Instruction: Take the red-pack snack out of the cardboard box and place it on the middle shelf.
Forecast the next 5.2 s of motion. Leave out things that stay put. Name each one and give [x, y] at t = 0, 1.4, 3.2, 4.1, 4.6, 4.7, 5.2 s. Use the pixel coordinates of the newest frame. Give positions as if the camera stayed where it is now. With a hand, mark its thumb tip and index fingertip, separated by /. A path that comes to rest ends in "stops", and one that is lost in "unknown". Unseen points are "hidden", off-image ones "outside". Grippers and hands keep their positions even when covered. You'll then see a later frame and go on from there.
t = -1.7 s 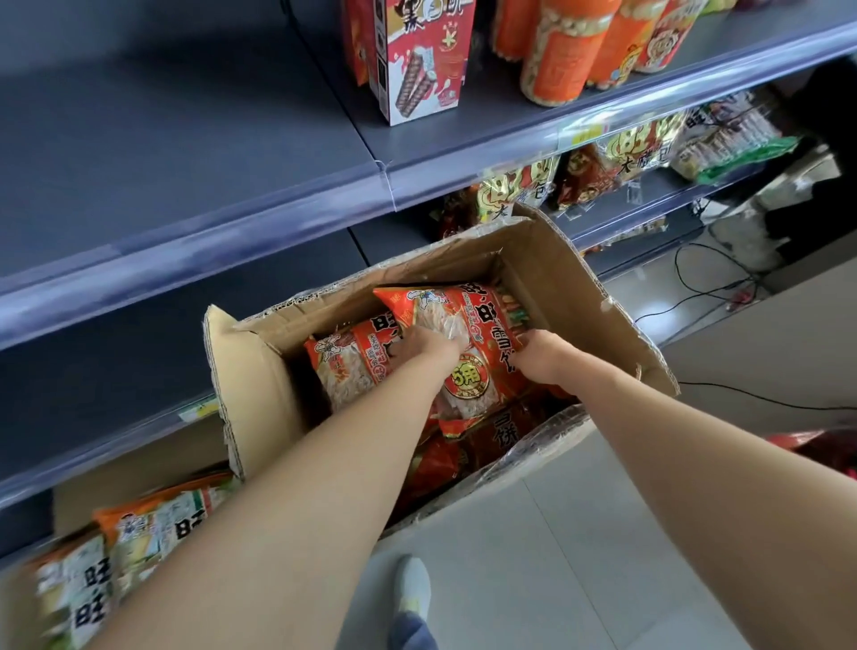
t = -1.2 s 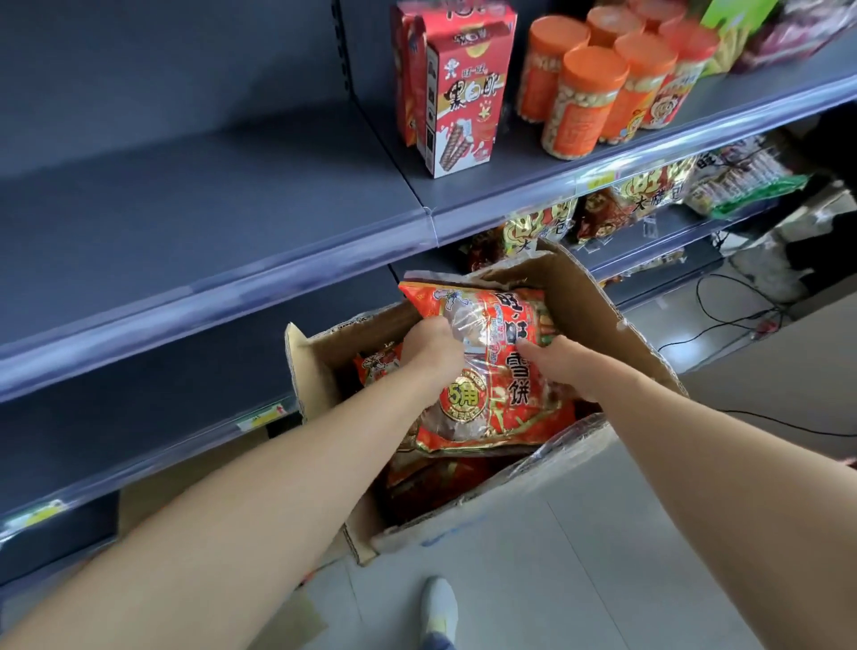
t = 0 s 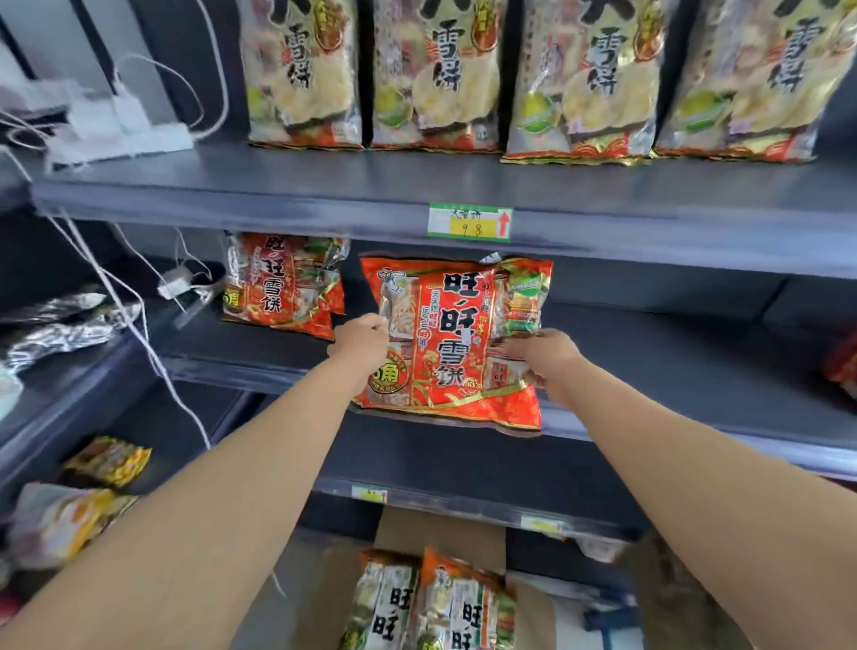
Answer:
red rice cracker pack: [453, 342] [439, 280] hidden [394, 278] [394, 278] [394, 278] hidden
red rice cracker pack: hidden hidden [831, 630] outside [664, 419] [587, 385] [411, 300]
left hand: [379, 326]/[395, 320] [384, 282]/[356, 259] [793, 610]/[753, 607] outside [625, 400]/[599, 385] [531, 379]/[514, 359] [369, 304]/[365, 285]
right hand: [502, 345]/[509, 346] [432, 284]/[452, 266] outside outside [708, 410]/[722, 421] [622, 380]/[651, 383] [445, 314]/[483, 287]

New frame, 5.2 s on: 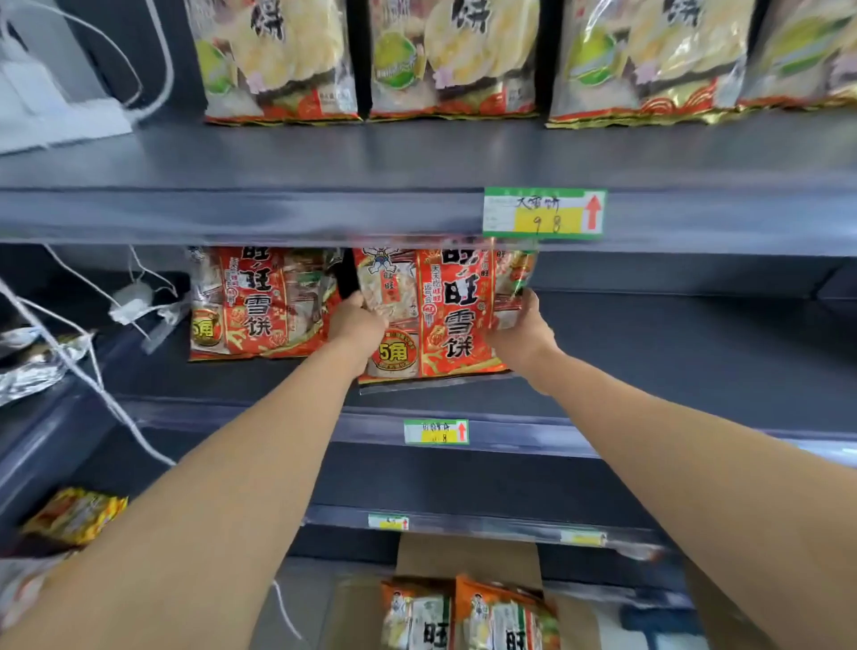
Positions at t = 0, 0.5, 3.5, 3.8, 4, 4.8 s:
red rice cracker pack: [435, 311] [442, 286] hidden hidden [417, 286] [417, 286]
red rice cracker pack: hidden hidden outside outside outside [813, 434]
left hand: [382, 320]/[373, 295] [378, 285]/[366, 272] outside outside outside [845, 453]/[768, 432]
right hand: [481, 326]/[521, 288] [442, 321]/[477, 276] outside outside outside outside

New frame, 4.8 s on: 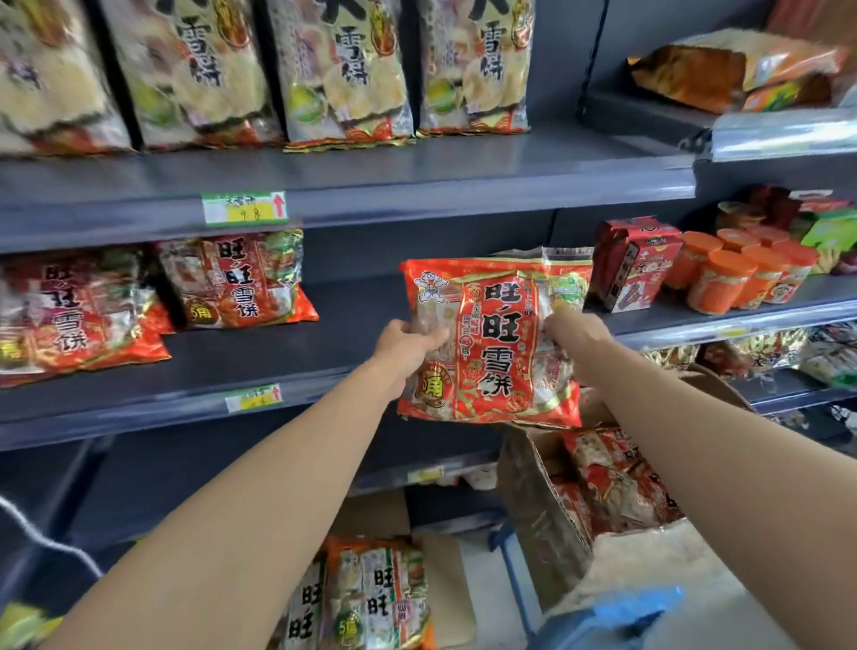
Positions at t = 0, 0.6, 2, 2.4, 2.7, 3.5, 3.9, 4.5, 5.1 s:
red rice cracker pack: [495, 338] [402, 284] [368, 261] stops
red rice cracker pack: [629, 496] [629, 496] [629, 496] [629, 496] [629, 496] [654, 517] [636, 481] [579, 369] [404, 308]
left hand: [450, 329]/[427, 330] [367, 269]/[348, 267] [461, 328]/[462, 319] [606, 417]/[604, 409] [633, 441]/[635, 441] [646, 507]/[615, 510] [637, 471]/[592, 458] [573, 353]/[532, 347] [379, 315]/[344, 290]
right hand: [546, 323]/[544, 319] [419, 266]/[445, 250] [489, 322]/[481, 312] [640, 416]/[637, 424] [678, 449]/[690, 461] [687, 484]/[680, 484] [674, 452]/[668, 448] [619, 350]/[642, 340] [421, 308]/[447, 286]

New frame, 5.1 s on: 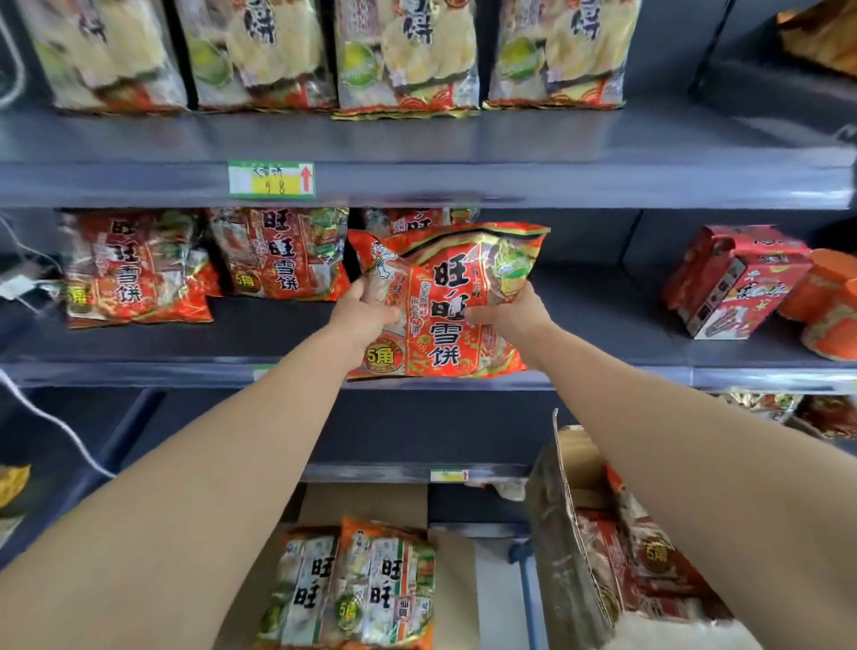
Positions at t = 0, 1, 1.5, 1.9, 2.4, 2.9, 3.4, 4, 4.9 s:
red rice cracker pack: [445, 303] [424, 273] [421, 265] stops
red rice cracker pack: [656, 543] [656, 543] [656, 543] [656, 543] [670, 529] [652, 535] [649, 532] [682, 515] [589, 282]
left hand: [406, 312]/[374, 279] [392, 279]/[364, 251] [474, 348]/[467, 327] unknown
right hand: [454, 310]/[491, 287] [448, 288]/[465, 254] [525, 348]/[523, 328] [709, 482]/[706, 478] [746, 522]/[745, 523] [712, 533]/[726, 525] [720, 544]/[700, 534] [741, 544]/[732, 537] [620, 289]/[658, 286]

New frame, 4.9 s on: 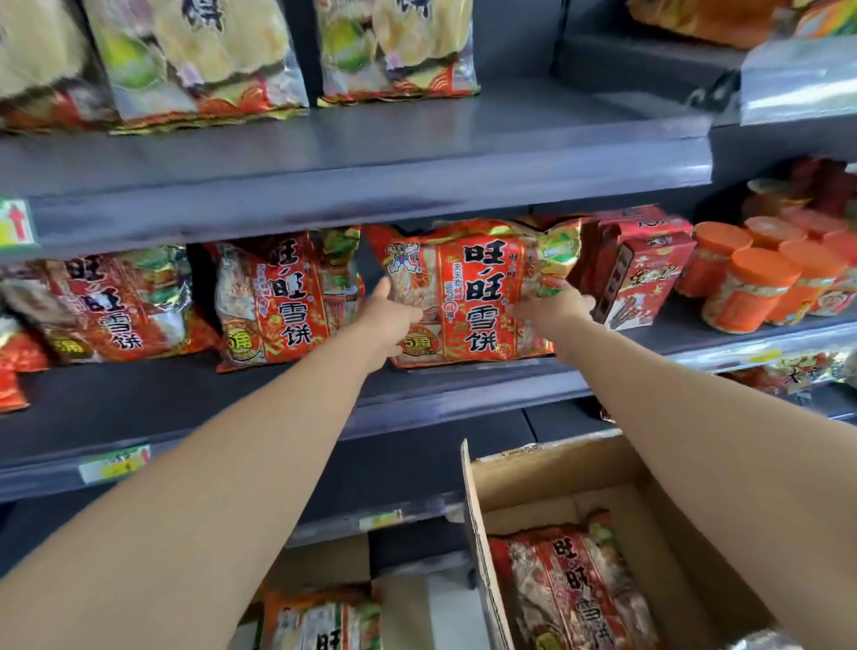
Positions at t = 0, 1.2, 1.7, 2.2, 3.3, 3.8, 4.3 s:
red rice cracker pack: [475, 292] [426, 245] stops
red rice cracker pack: [573, 587] [573, 587] [573, 587] [582, 595] [636, 528] [549, 378] [474, 307]
left hand: [423, 314]/[384, 277] [441, 307]/[439, 288] unknown
right hand: [504, 298]/[547, 286] [501, 287]/[494, 288] [612, 501]/[602, 501] [610, 566]/[617, 562] [691, 524]/[690, 507] [608, 398]/[614, 359] [515, 285]/[536, 242]

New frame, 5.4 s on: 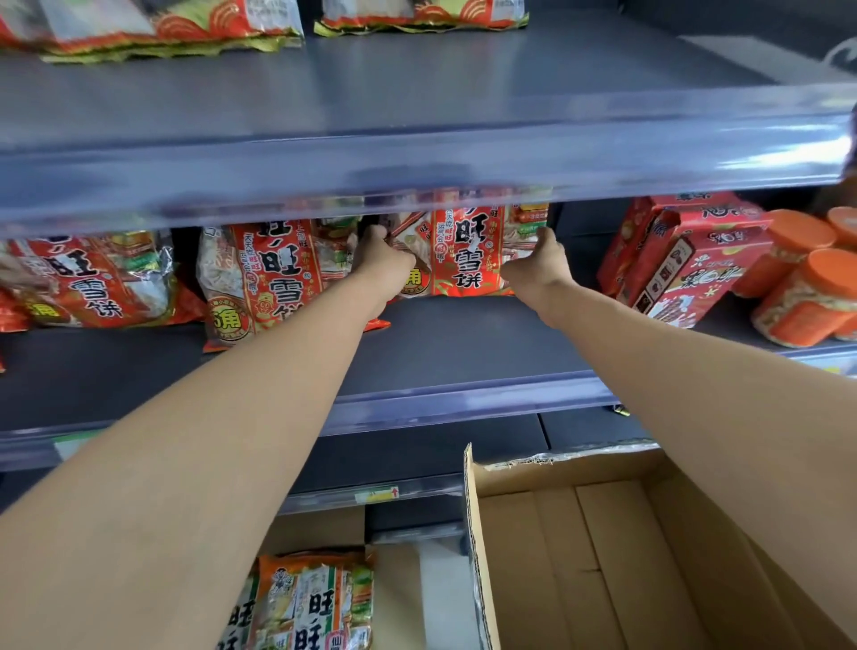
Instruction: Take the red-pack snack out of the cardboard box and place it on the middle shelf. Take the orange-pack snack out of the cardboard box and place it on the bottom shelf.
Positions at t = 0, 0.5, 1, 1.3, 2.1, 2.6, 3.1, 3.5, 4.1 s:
orange and white rice cracker pack: [315, 603] [315, 603] [315, 603] [315, 603] [304, 633] [295, 612] [270, 488] [322, 420] [354, 369]
left hand: [409, 258]/[388, 232] [299, 368]/[310, 336] [62, 604]/[93, 557] [76, 629]/[101, 596] [291, 606]/[272, 608] [287, 587]/[278, 584] [257, 492]/[247, 449] [293, 423]/[294, 396] [328, 380]/[319, 347]
right hand: [512, 267]/[531, 229] [381, 380]/[371, 344] [143, 578]/[165, 535] [157, 607]/[168, 575] [334, 611]/[359, 603] [323, 606]/[348, 585] [300, 486]/[315, 477] [344, 407]/[366, 392] [389, 363]/[393, 347]

